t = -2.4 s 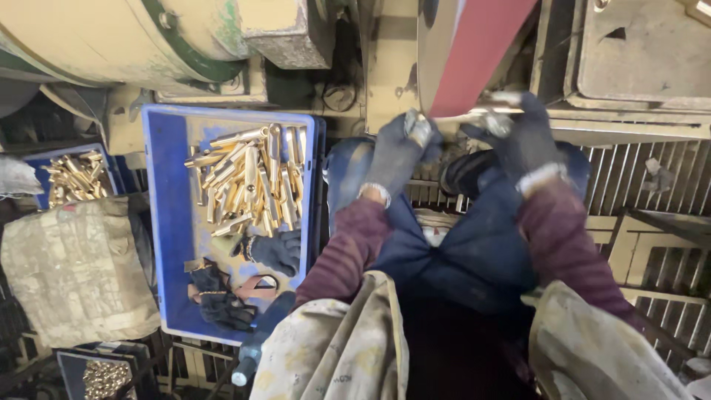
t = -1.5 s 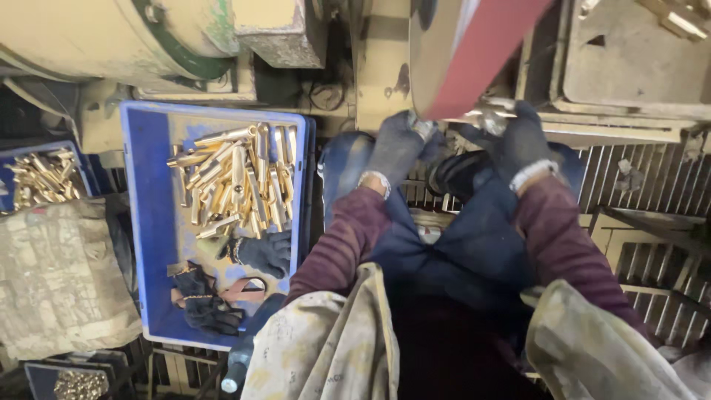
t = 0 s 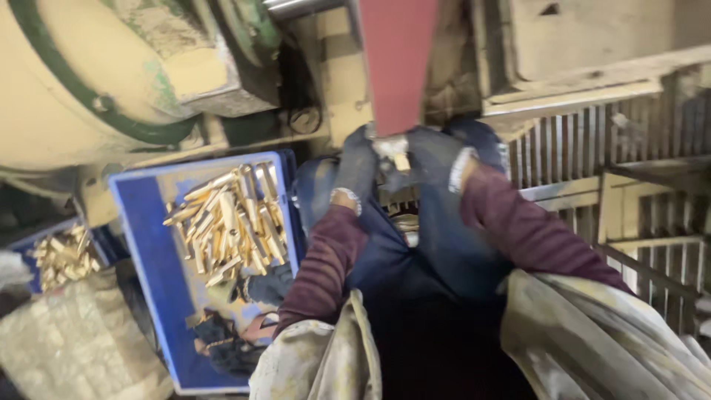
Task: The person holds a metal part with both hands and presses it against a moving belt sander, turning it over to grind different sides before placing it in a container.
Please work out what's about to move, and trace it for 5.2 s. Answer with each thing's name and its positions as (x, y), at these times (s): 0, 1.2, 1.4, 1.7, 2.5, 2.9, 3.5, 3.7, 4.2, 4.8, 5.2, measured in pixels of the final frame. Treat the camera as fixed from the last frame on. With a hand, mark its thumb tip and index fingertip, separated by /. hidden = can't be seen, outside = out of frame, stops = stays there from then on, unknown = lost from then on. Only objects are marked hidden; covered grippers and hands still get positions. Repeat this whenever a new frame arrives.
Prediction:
brass lever handle: (397, 150) (401, 181) (406, 177) (387, 162) hidden hidden hidden hidden hidden hidden hidden
brass lever handle: hidden hidden hidden hidden hidden outside outside (490, 231) (391, 210) (376, 135) (387, 118)
left hand: (371, 137)/(382, 132) (389, 163)/(389, 149) (391, 155)/(398, 150) (376, 149)/(383, 140) (230, 214)/(222, 210) (225, 213)/(215, 218) (246, 228)/(249, 217) (325, 237)/(317, 220) (358, 207)/(339, 193) (354, 104)/(348, 95) (365, 89)/(367, 105)
right hand: (381, 156)/(377, 164) (388, 209)/(380, 179) (393, 186)/(384, 180) (382, 176)/(373, 169) (585, 129)/(603, 102) outside (646, 28)/(669, 7) (496, 247)/(502, 214) (409, 225)/(409, 195) (396, 163)/(390, 145) (414, 132)/(408, 142)

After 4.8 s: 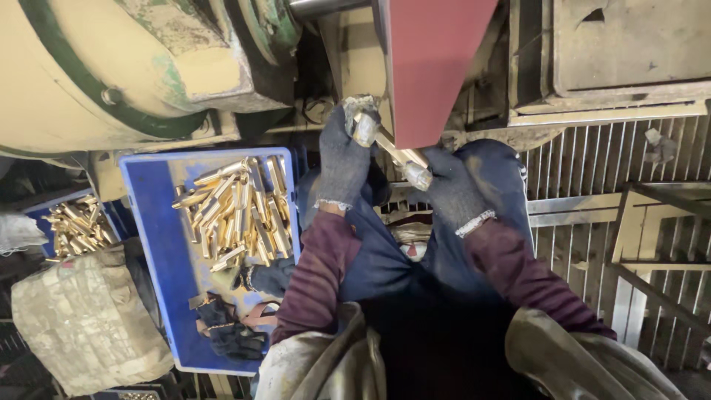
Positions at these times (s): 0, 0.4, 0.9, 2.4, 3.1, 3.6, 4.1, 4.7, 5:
brass lever handle: (391, 147) (404, 131) (430, 191) (431, 142) (438, 129) (434, 132) (454, 254) (415, 179) (419, 153)
left hand: (374, 115)/(369, 104) (387, 101)/(386, 116) (386, 213)/(380, 185) (388, 156)/(393, 151) (404, 141)/(408, 146) (406, 138)/(409, 141) (415, 254)/(415, 217) (402, 152)/(407, 142) (393, 147)/(406, 130)
right hand: (408, 177)/(404, 158) (430, 149)/(422, 158) (453, 196)/(460, 173) (448, 142)/(456, 122) (467, 138)/(468, 112) (443, 146)/(479, 114) (451, 270)/(465, 241) (404, 202)/(396, 180) (414, 149)/(400, 152)

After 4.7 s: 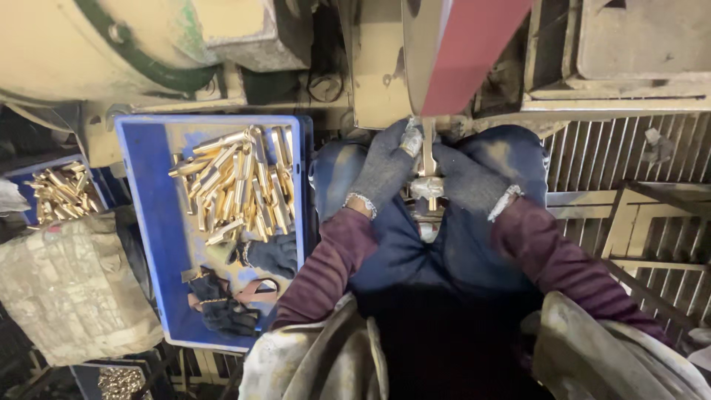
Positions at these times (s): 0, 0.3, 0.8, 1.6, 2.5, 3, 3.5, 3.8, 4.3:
brass lever handle: (429, 161) (432, 134) (456, 231) (427, 152) (351, 228) (246, 187) (252, 188) (255, 188) (261, 188)
brass lever handle: hidden hidden hidden hidden hidden hidden outside (450, 259) (421, 158)
left hand: (417, 132)/(422, 123) (406, 129)/(420, 112) (448, 273)/(456, 243) (414, 121)/(422, 118) (359, 233)/(361, 213) (232, 174)/(220, 168) (321, 209)/(316, 189) (431, 263)/(421, 214) (399, 145)/(381, 110)
right hand: (417, 185)/(408, 163) (429, 130)/(414, 133) (431, 276)/(440, 244) (412, 162)/(405, 135) (470, 262)/(472, 249) outside (647, 135)/(672, 110) (455, 266)/(471, 245) (430, 183)/(434, 160)

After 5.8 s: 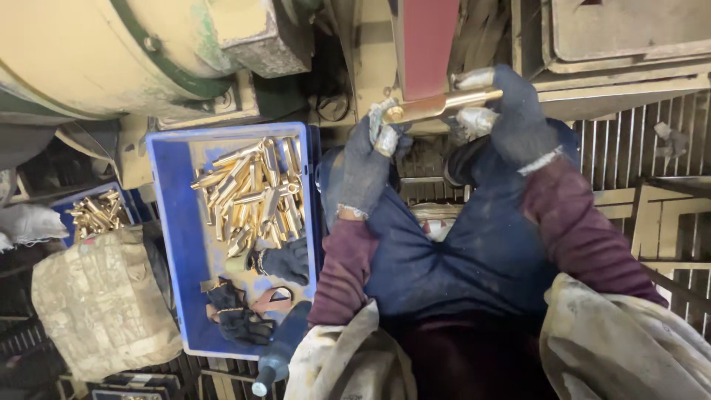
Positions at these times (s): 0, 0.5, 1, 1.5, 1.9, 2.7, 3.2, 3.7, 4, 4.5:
brass lever handle: (440, 106) (452, 76) (458, 80) (457, 87) (466, 90) (456, 97) (437, 140) (432, 122) (436, 138) (449, 224)
left hand: (393, 127)/(392, 109) (398, 94)/(405, 99) (403, 99)/(407, 98) (413, 96)/(419, 100) (424, 105)/(428, 104) (424, 102)/(428, 112) (422, 131)/(419, 111) (409, 101)/(421, 107) (420, 114)/(422, 109) (430, 205)/(438, 179)
right hand: (463, 117)/(466, 87) (452, 78)/(454, 66) (455, 86)/(461, 68) (470, 85)/(476, 68) (480, 95)/(493, 72) (469, 119)/(495, 86) (429, 178)/(431, 136) (421, 129)/(412, 125) (425, 154)/(424, 145) (432, 252)/(435, 213)

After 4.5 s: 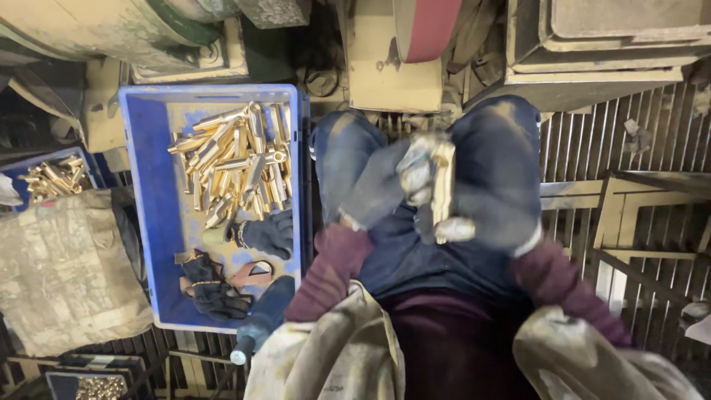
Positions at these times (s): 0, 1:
brass lever handle: (442, 189) (427, 104)
left hand: (426, 168)/(434, 143) (417, 86)/(426, 76)
right hand: (423, 217)/(428, 179) (418, 107)/(408, 102)

